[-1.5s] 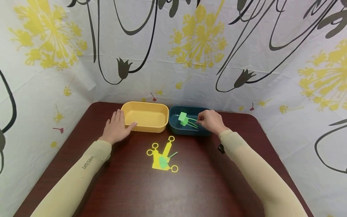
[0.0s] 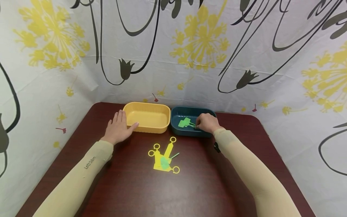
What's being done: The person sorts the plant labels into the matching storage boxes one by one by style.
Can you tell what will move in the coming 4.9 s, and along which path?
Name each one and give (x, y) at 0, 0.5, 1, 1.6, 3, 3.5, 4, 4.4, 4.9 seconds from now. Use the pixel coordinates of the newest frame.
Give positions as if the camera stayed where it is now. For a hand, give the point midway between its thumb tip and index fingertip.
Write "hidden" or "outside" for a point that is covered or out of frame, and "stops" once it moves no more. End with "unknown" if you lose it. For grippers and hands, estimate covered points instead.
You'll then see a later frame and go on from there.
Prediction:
right hand: (199, 128) (198, 129) (199, 128) (198, 123) (184, 132) (178, 144) (176, 152) (175, 156) (175, 157)

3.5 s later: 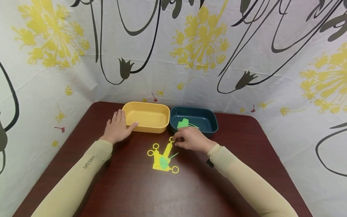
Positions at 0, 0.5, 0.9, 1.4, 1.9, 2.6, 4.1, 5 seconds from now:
green T-shaped plant label: (165, 162) (165, 162) (165, 162) (165, 162) (165, 162) (165, 159) (178, 122) (184, 121)
right hand: (178, 144) (176, 152) (175, 155) (174, 157) (174, 158) (177, 154) (191, 124) (195, 122)

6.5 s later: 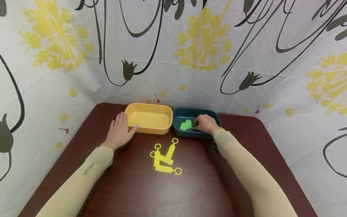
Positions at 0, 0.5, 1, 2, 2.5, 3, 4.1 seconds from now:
right hand: (197, 128) (198, 126) (204, 124) (212, 120) (215, 119) (216, 120) unknown

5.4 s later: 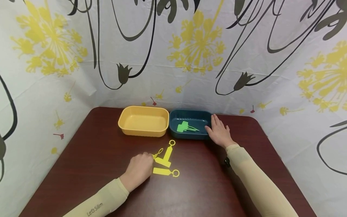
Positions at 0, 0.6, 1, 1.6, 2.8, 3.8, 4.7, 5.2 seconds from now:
yellow ring-top plant label: (155, 157) (155, 151) (155, 145) (148, 127) (140, 119) (140, 126) hidden hidden
left hand: (151, 164) (149, 159) (149, 150) (143, 132) (137, 121) (137, 123) (145, 122) (149, 131)

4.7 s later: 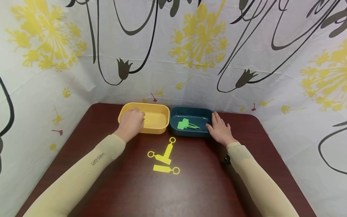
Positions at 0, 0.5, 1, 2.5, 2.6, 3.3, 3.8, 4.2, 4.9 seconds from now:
yellow ring-top plant label: (161, 159) (161, 159) (161, 159) (160, 161) (160, 162) (160, 162) (161, 161) (162, 161) (160, 150)
left hand: (145, 119) (149, 128) (156, 141) (161, 162) (161, 162) (161, 162) (161, 161) (161, 161) (160, 151)

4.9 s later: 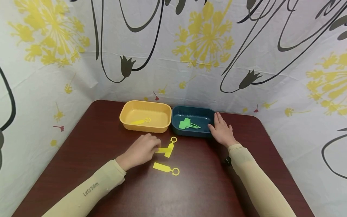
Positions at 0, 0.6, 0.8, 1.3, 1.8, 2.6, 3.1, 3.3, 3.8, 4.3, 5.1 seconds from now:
yellow ring-top plant label: (162, 150) (160, 133) (159, 128) (156, 118) (152, 115) (151, 117) (150, 118) (149, 119) (148, 122) stops
left hand: (161, 150) (158, 133) (157, 128) (156, 117) (151, 115) (149, 115) (148, 117) (146, 118) stops

